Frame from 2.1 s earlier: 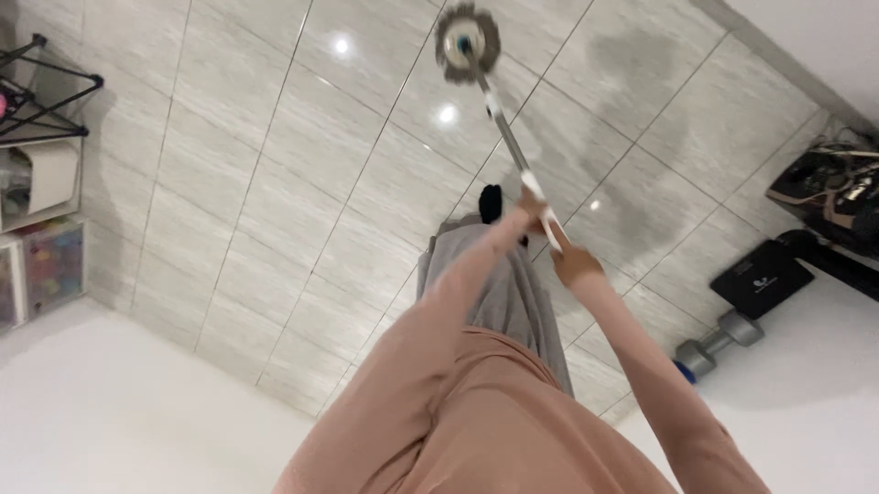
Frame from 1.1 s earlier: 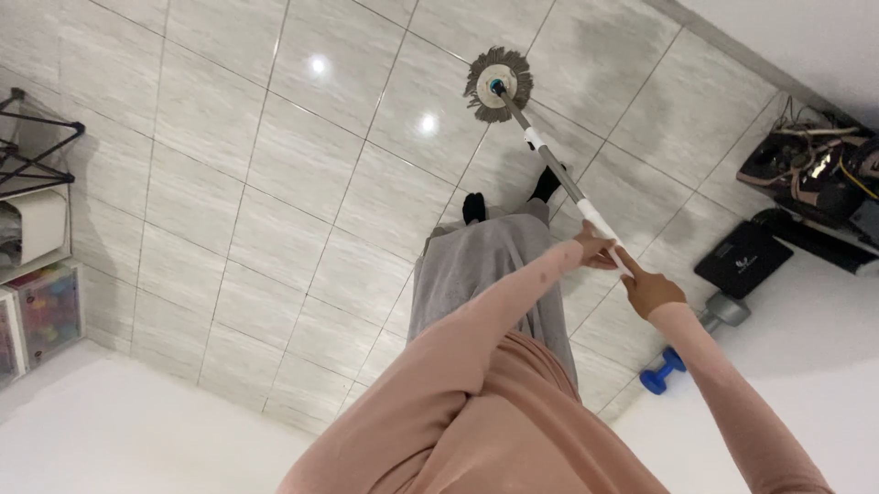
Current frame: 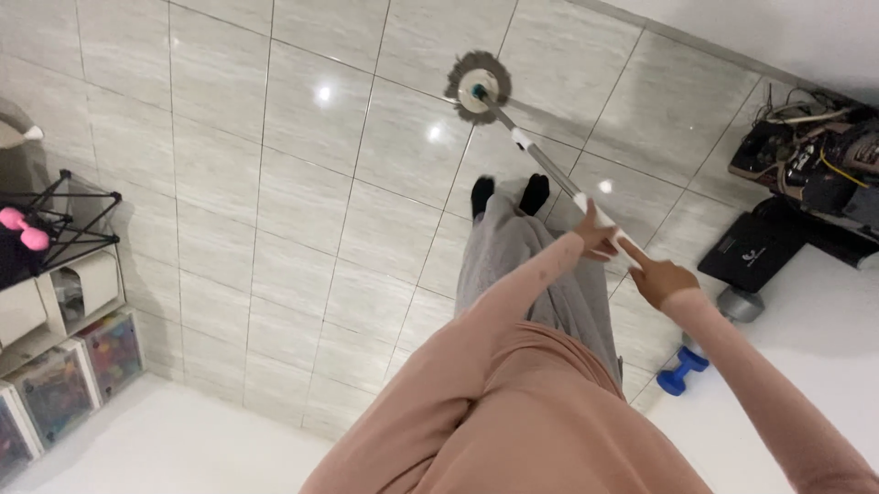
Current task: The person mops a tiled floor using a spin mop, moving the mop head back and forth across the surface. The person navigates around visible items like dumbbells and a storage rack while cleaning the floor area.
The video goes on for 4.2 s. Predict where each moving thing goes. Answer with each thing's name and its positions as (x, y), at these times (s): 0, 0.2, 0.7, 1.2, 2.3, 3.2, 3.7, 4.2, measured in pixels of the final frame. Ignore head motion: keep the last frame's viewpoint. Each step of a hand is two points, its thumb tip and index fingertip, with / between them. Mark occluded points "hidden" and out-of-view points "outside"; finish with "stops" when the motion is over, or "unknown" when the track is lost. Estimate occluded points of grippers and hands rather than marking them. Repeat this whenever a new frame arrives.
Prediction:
spin mop with round gray head and white-silver handle: (543, 161) (516, 139) (364, 1) (530, 88) outside (647, 87) (665, 127) (797, 212)
left hand: (614, 221)/(583, 194) (588, 204)/(558, 179) (431, 55)/(398, 48) (609, 171)/(574, 154) (534, 61)/(513, 66) (689, 167)/(663, 177) (702, 177)/(680, 189) (832, 279)/(809, 282)
right hand: (627, 266)/(615, 235) (592, 244)/(582, 215) (421, 77)/(412, 53) (612, 194)/(612, 167) (535, 71)/(524, 44) (694, 233)/(698, 175) (725, 235)/(717, 201) (868, 364)/(875, 310)

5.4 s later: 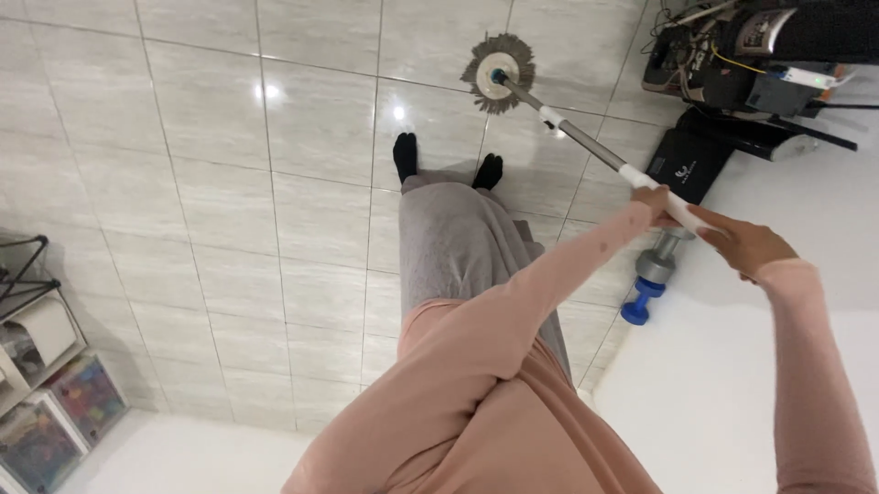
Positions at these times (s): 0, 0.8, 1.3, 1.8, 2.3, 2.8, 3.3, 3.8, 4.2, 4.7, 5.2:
spin mop with round gray head and white-silver handle: (580, 137) (437, 123) (474, 253) (400, 260) (489, 296) (409, 306) (513, 333) (431, 310) (429, 339) (442, 309) (462, 325)
left hand: (667, 185)/(657, 196) (486, 177)/(483, 181) (525, 286)/(512, 280) (447, 273)/(443, 270) (555, 303)/(558, 303) (456, 304)/(460, 304) (577, 343)/(576, 342) (474, 335)/(467, 312) (461, 365)/(455, 364) (465, 356)/(461, 336) (452, 321)/(451, 312)
right hand: (700, 229)/(692, 213) (494, 223)/(492, 195) (512, 373)/(521, 332) (451, 337)/(449, 307) (570, 371)/(558, 342) (480, 364)/(464, 343) (590, 417)/(583, 390) (475, 394)/(474, 369) (464, 436)/(460, 410) (457, 403)/(461, 382) (466, 398)/(469, 374)

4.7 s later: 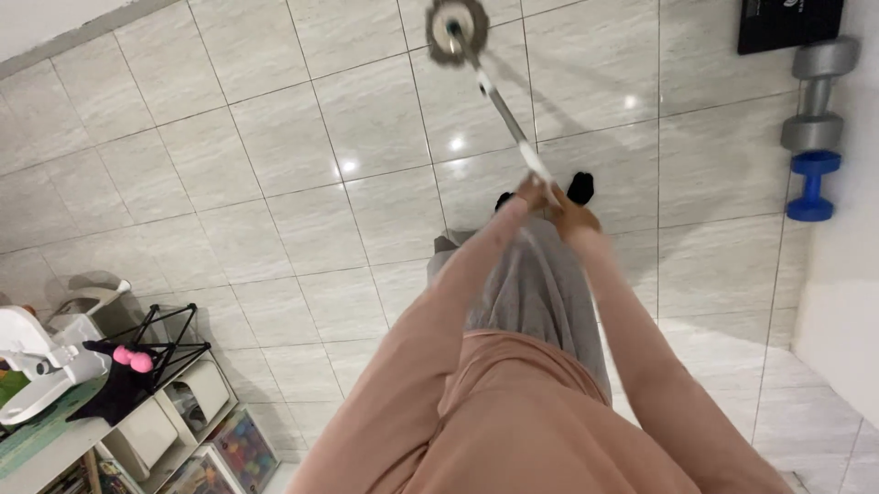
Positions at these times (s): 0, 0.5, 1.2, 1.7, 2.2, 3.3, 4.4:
spin mop with round gray head and white-silver handle: (501, 108) (516, 54) (560, 16) (617, 42) (643, 205) (772, 102) outside
left hand: (556, 185)/(545, 172) (525, 145)/(525, 149) (574, 111)/(572, 110) (589, 150)/(591, 149) (654, 253)/(642, 251) (766, 170)/(746, 180) outside
right hand: (555, 207)/(554, 187) (557, 165)/(554, 144) (582, 130)/(582, 107) (639, 166)/(638, 140) (682, 340)/(685, 315) outside/(872, 196) outside

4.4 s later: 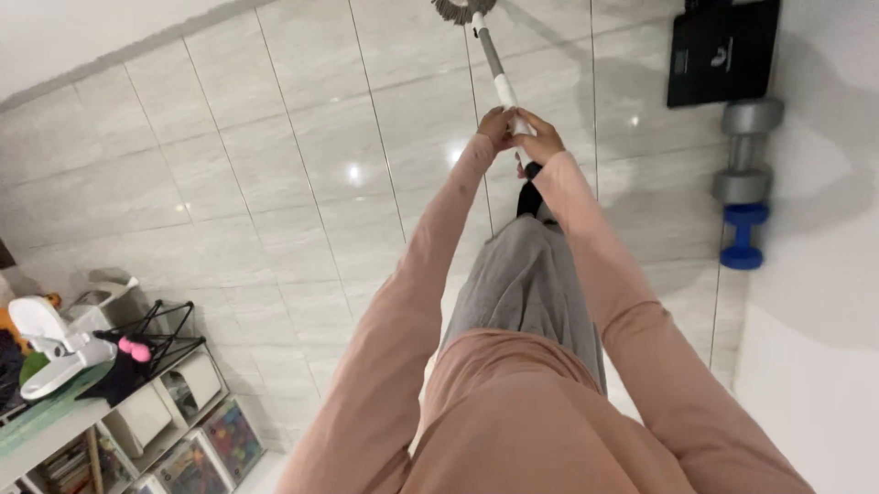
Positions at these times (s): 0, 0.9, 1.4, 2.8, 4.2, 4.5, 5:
spin mop with round gray head and white-silver handle: (489, 48) (581, 17) outside outside (585, 218) (617, 265) (660, 245)
left hand: (519, 100)/(508, 102) (612, 116)/(601, 119) (614, 32)/(617, 10) (619, 73)/(582, 46) (622, 255)/(591, 233) (655, 285)/(677, 293) (772, 257)/(735, 252)
right hand: (510, 142)/(514, 111) (597, 128)/(609, 99) (604, 52)/(624, 29) (612, 94)/(625, 69) (635, 301)/(626, 271) (710, 352)/(709, 323) (792, 322)/(827, 314)

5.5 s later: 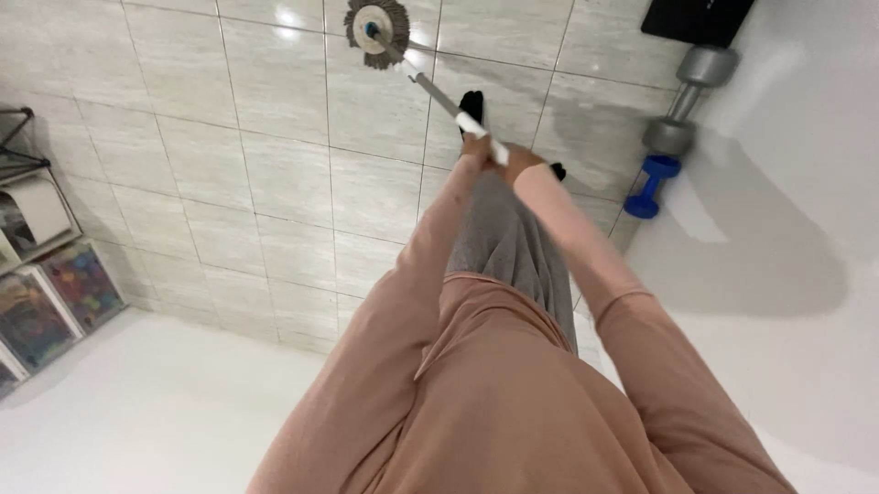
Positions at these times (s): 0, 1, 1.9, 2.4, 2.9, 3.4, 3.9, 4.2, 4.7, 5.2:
spin mop with round gray head and white-silver handle: (437, 93) (694, 65) (681, 206) (738, 124) (698, 220) (707, 115) (592, 242) (575, 284) (616, 289) (602, 385)
left hand: (503, 126)/(474, 126) (683, 127)/(659, 109) (680, 282)/(640, 277) (709, 183)/(687, 152) (694, 310)/(668, 273) (696, 182)/(678, 144) (586, 330)/(575, 318) (579, 354)/(558, 316) (613, 334)/(588, 301) (617, 449)/(593, 418)
right hand: (490, 169)/(517, 160) (704, 205)/(688, 173) (676, 333)/(669, 342) (715, 224)/(702, 238) (686, 341)/(680, 350) (689, 215)/(683, 227) (585, 363)/(592, 371) (559, 392)/(564, 399) (612, 384)/(617, 381) (608, 488)/outside

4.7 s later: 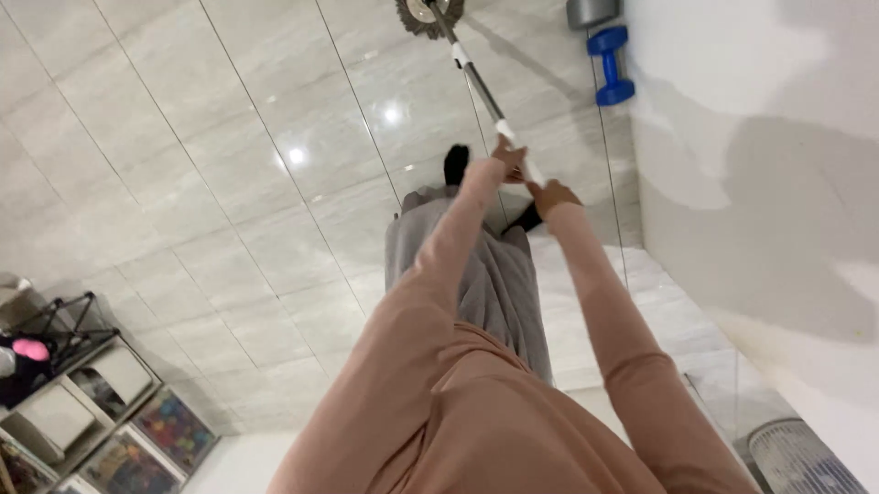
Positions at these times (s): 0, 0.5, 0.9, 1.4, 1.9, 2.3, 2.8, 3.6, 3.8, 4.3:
spin mop with round gray head and white-silver handle: (477, 82) (573, 231) (503, 121) (548, 214) (510, 127) (565, 231) (551, 109) (620, 218) (558, 189) (389, 156)
left hand: (528, 150)/(495, 140) (643, 305)/(605, 291) (553, 177)/(521, 160) (603, 284)/(573, 257) (556, 190)/(527, 168) (617, 314)/(581, 278) (574, 184)/(552, 154) (666, 305)/(638, 269) (624, 257)/(591, 229) (441, 174)/(433, 172)
right hand: (522, 183)/(548, 191) (632, 345)/(653, 362) (552, 212)/(563, 221) (600, 325)/(618, 345) (553, 236)/(569, 252) (603, 353)/(620, 368) (557, 224)/(570, 232) (655, 353)/(670, 358) (617, 311)/(639, 303) (460, 207)/(487, 207)

